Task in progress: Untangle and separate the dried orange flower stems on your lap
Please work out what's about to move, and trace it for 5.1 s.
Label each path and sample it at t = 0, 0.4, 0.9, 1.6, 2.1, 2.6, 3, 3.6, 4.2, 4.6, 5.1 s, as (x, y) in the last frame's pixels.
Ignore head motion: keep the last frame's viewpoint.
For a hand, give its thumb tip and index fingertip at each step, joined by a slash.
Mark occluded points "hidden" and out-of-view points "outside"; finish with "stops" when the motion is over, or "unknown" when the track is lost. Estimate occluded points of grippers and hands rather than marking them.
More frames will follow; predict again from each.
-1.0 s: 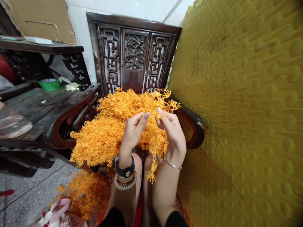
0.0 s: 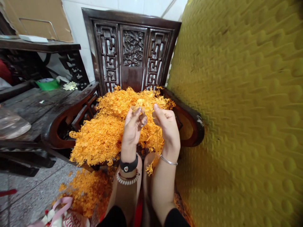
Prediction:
branched orange flower stem: (151, 120) (149, 123) (147, 125) (140, 122) (142, 126) (144, 128) (139, 117) (143, 139) (132, 139) (134, 142) (147, 133)
left hand: (141, 111)/(138, 110) (129, 110)/(137, 112) (133, 108)/(138, 119) (116, 107)/(119, 121) (132, 111)/(133, 109) (140, 112)/(140, 121) (126, 112)/(129, 125) (98, 108)/(109, 121) (85, 123)/(84, 120) (82, 131)/(81, 125) (146, 105)/(143, 109)
right hand: (156, 105)/(164, 123) (148, 108)/(161, 123) (165, 102)/(166, 127) (151, 105)/(157, 127) (144, 107)/(149, 126) (139, 108)/(148, 125) (158, 107)/(155, 131) (152, 113)/(156, 134) (118, 115)/(124, 127) (117, 117)/(123, 128) (140, 110)/(148, 126)

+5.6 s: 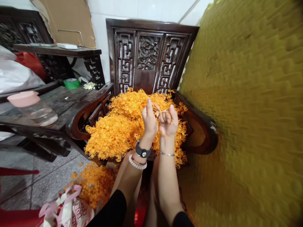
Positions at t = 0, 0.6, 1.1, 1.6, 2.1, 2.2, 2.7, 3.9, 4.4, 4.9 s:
branched orange flower stem: (160, 121) (164, 125) (146, 127) (141, 129) (122, 126) (117, 126) (117, 156) (132, 216) (135, 177) (146, 190)
left hand: (148, 99)/(156, 107) (138, 105)/(144, 108) (139, 105)/(141, 114) (126, 102)/(130, 115) (115, 97)/(117, 109) (112, 92)/(113, 105) (99, 137)/(102, 146) (107, 167)/(108, 184) (134, 158)/(133, 161) (110, 176)/(112, 190)
right hand: (172, 104)/(169, 121) (167, 106)/(167, 118) (145, 110)/(150, 122) (145, 111)/(149, 124) (121, 115)/(128, 125) (114, 117)/(121, 127) (122, 139)/(126, 151) (166, 166)/(167, 185) (156, 145)/(159, 163) unknown

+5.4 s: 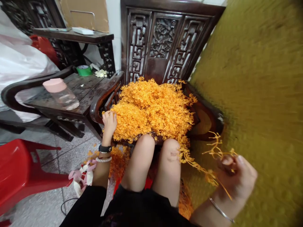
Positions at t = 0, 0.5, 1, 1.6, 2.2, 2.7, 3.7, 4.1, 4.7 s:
branched orange flower stem: (206, 162) (231, 188) (210, 142) (193, 119) (165, 104) (163, 103) (163, 107) (164, 108) (172, 113)
left hand: (116, 115)/(116, 112) (126, 110)/(123, 105) (217, 135)/(229, 118) (199, 112)/(192, 116) (172, 85)/(170, 92) (149, 87)/(158, 90) (161, 93)/(164, 96) (166, 97)/(165, 97) (166, 95)/(168, 94)
right hand: (230, 154)/(225, 163) (233, 165)/(225, 158) (214, 135)/(208, 130) (227, 79)/(207, 82) (181, 98)/(175, 91) (175, 96)/(173, 100) (164, 101)/(164, 105) (163, 102)/(165, 108) (176, 97)/(174, 109)

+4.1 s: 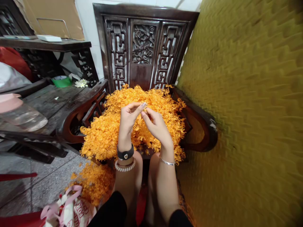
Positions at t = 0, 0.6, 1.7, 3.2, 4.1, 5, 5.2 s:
branched orange flower stem: (143, 120) (153, 126) (150, 135) (152, 137) (150, 135) (164, 132) (163, 132)
left hand: (145, 106)/(144, 105) (144, 103)/(146, 103) (149, 110)/(144, 120) (134, 102)/(138, 115) (141, 103)/(140, 115) (108, 121)/(100, 123) (109, 116)/(105, 117)
right hand: (142, 112)/(145, 120) (155, 106)/(156, 120) (148, 107)/(147, 119) (158, 108)/(160, 114) (149, 111)/(154, 127) (183, 102)/(179, 115) (176, 102)/(174, 114)

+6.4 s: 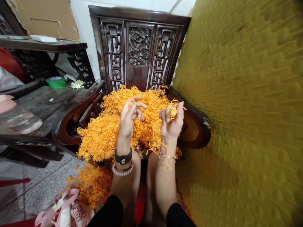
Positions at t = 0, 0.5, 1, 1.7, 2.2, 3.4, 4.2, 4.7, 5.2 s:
branched orange flower stem: (164, 131) (149, 130) (155, 138) (152, 127) (166, 143) (151, 129) (145, 139) (144, 140) (150, 145)
left hand: (136, 104)/(138, 105) (152, 108)/(150, 122) (122, 103)/(124, 117) (160, 116)/(158, 115) (118, 104)/(128, 118) (159, 112)/(157, 119) (157, 114)/(155, 124) (160, 127)/(156, 134) (144, 107)/(140, 126)
right hand: (180, 102)/(172, 116) (164, 102)/(162, 118) (178, 103)/(174, 119) (166, 102)/(155, 100) (192, 105)/(191, 111) (163, 107)/(158, 112) (163, 112)/(159, 129) (157, 117)/(160, 132) (170, 106)/(165, 125)

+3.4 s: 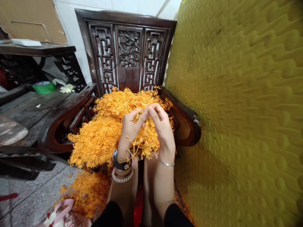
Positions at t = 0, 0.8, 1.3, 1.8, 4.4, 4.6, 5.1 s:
branched orange flower stem: (141, 129) (136, 140) (135, 141) (141, 146) (127, 133) (127, 132) (133, 133)
left hand: (149, 112)/(147, 119) (146, 114)/(145, 124) (150, 127)/(147, 134) (133, 108)/(131, 127) (101, 107)/(112, 120) (106, 107)/(114, 117) (117, 102)/(125, 112)
right hand: (151, 107)/(148, 113) (152, 112)/(149, 128) (146, 117)/(150, 132) (158, 105)/(155, 124) (141, 116)/(141, 129) (139, 117)/(141, 129) (139, 116)/(144, 128)

